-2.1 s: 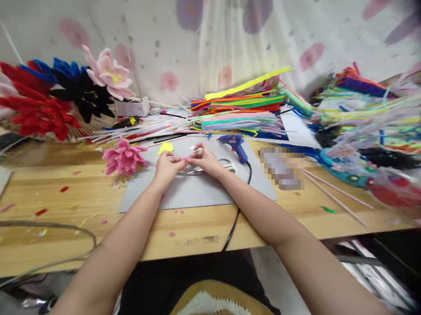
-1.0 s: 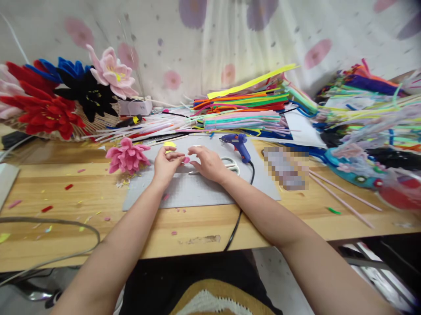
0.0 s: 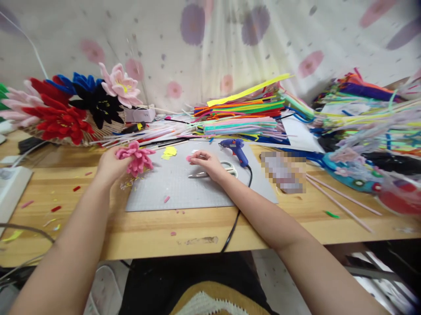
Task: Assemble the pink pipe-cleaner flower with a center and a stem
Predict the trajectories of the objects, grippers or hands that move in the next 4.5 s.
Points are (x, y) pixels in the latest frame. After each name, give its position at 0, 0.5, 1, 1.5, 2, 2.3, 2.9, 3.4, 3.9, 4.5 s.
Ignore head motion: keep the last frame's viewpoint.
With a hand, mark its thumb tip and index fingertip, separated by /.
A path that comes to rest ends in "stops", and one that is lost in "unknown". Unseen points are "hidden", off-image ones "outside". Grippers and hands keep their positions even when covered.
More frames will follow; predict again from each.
pink pipe-cleaner flower: (137, 159) (145, 156) (141, 157) (142, 159) (144, 155) (144, 155) (137, 152) stops
small pink disc: (189, 159) hidden hidden hidden hidden hidden (187, 156) (198, 164) (198, 164) (191, 161)
left hand: (137, 157)/(133, 151) (145, 153)/(138, 151) (141, 154)/(136, 154) (147, 162)/(137, 154) (148, 160)/(138, 153) (148, 160)/(138, 153) (138, 157)/(125, 150) (176, 159)/(178, 149) (199, 165)/(198, 157) (182, 153)/(181, 147)
right hand: (191, 159)/(193, 159) (157, 156)/(164, 146) (150, 156)/(149, 142) (154, 158)/(159, 138) (153, 160)/(150, 157) (153, 158)/(150, 154) (188, 154)/(189, 154) (203, 163)/(199, 164) (210, 166)/(204, 159) (203, 149)/(197, 144)

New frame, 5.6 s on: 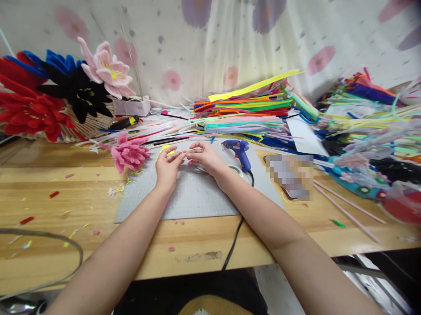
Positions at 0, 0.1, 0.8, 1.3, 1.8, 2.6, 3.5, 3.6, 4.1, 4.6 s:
white-handled scissors: (214, 173) (214, 173) (204, 185) stops
left hand: (185, 153)/(176, 148) (183, 152)/(172, 149) (179, 153)/(170, 148) (190, 164)/(187, 148) (186, 163)/(186, 148) (184, 161)/(186, 148) (187, 160)/(187, 146) (188, 161)/(189, 146) stops
right hand: (183, 154)/(192, 148) (186, 156)/(193, 148) (199, 189)/(192, 177) (192, 157)/(196, 148) (193, 161)/(193, 154) (195, 162)/(190, 153) (194, 164)/(195, 153) (195, 164)/(194, 153) (199, 159)/(197, 151) (197, 161)/(196, 153)

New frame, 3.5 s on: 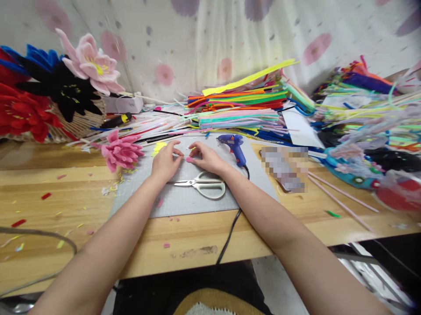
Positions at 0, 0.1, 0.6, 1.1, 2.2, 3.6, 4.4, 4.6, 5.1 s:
right hand: (189, 161)/(189, 150) (189, 161)/(189, 150) (193, 156)/(191, 147) (191, 157)/(190, 150) (188, 159)/(189, 150) (189, 158)/(189, 149) (188, 160)/(187, 149) (188, 160)/(187, 149) (198, 158)/(189, 148)

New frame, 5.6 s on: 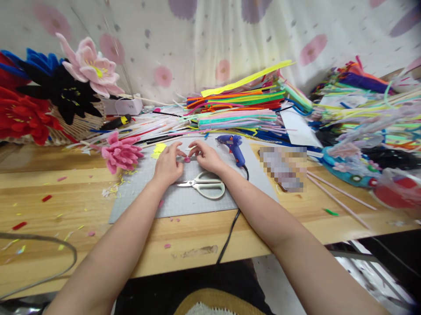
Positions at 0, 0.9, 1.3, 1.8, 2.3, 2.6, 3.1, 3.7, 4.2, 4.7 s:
left hand: (177, 163)/(184, 144) (179, 165)/(186, 146) (176, 159)/(178, 142) (179, 152)/(177, 140) (186, 151)/(191, 135) (185, 152)/(190, 136) (187, 148)/(182, 130) (194, 144)/(181, 136) (192, 150)/(182, 136) (190, 149)/(184, 141)
right hand: (201, 159)/(188, 148) (203, 154)/(193, 144) (203, 152)/(196, 142) (197, 150)/(192, 143) (199, 149)/(196, 138) (200, 145)/(201, 135) (198, 144)/(203, 135) (195, 145)/(203, 137) stops

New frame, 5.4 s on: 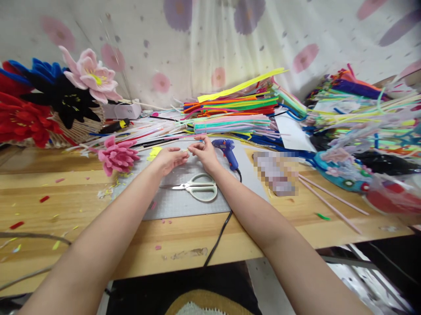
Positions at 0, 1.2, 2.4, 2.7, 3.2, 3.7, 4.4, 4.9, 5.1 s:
left hand: (187, 154)/(180, 148) (176, 162)/(182, 149) (179, 162)/(170, 150) (178, 162)/(169, 151) (178, 163)/(170, 152) (178, 162)/(168, 152) (163, 146)/(152, 138) (173, 154)/(166, 147) (172, 153)/(164, 147)
right hand: (188, 148)/(196, 140) (183, 163)/(180, 148) (190, 162)/(183, 148) (191, 162)/(183, 148) (192, 161)/(181, 150) stops

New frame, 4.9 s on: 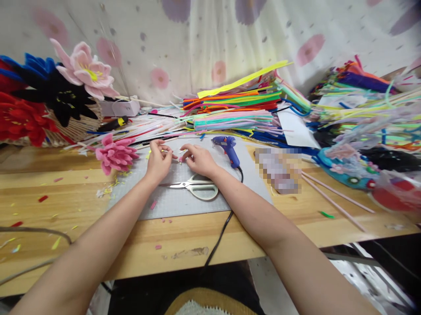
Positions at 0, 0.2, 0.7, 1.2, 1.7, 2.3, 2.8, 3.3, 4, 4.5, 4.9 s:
left hand: (172, 152)/(164, 144) (171, 151)/(163, 145) (164, 151)/(154, 145) (163, 153)/(155, 146) (167, 151)/(157, 146) (173, 156)/(166, 147) (177, 160)/(175, 148) (178, 161)/(179, 149) (172, 167)/(180, 149) stops
right hand: (189, 159)/(179, 151) (190, 160)/(179, 151) (190, 160)/(178, 151) (191, 159)/(180, 150) (192, 158)/(185, 146) (196, 151)/(195, 143) (191, 158)/(183, 147) (191, 159)/(180, 152) (191, 159)/(179, 152) (192, 159)/(180, 150) (194, 157)/(183, 147)

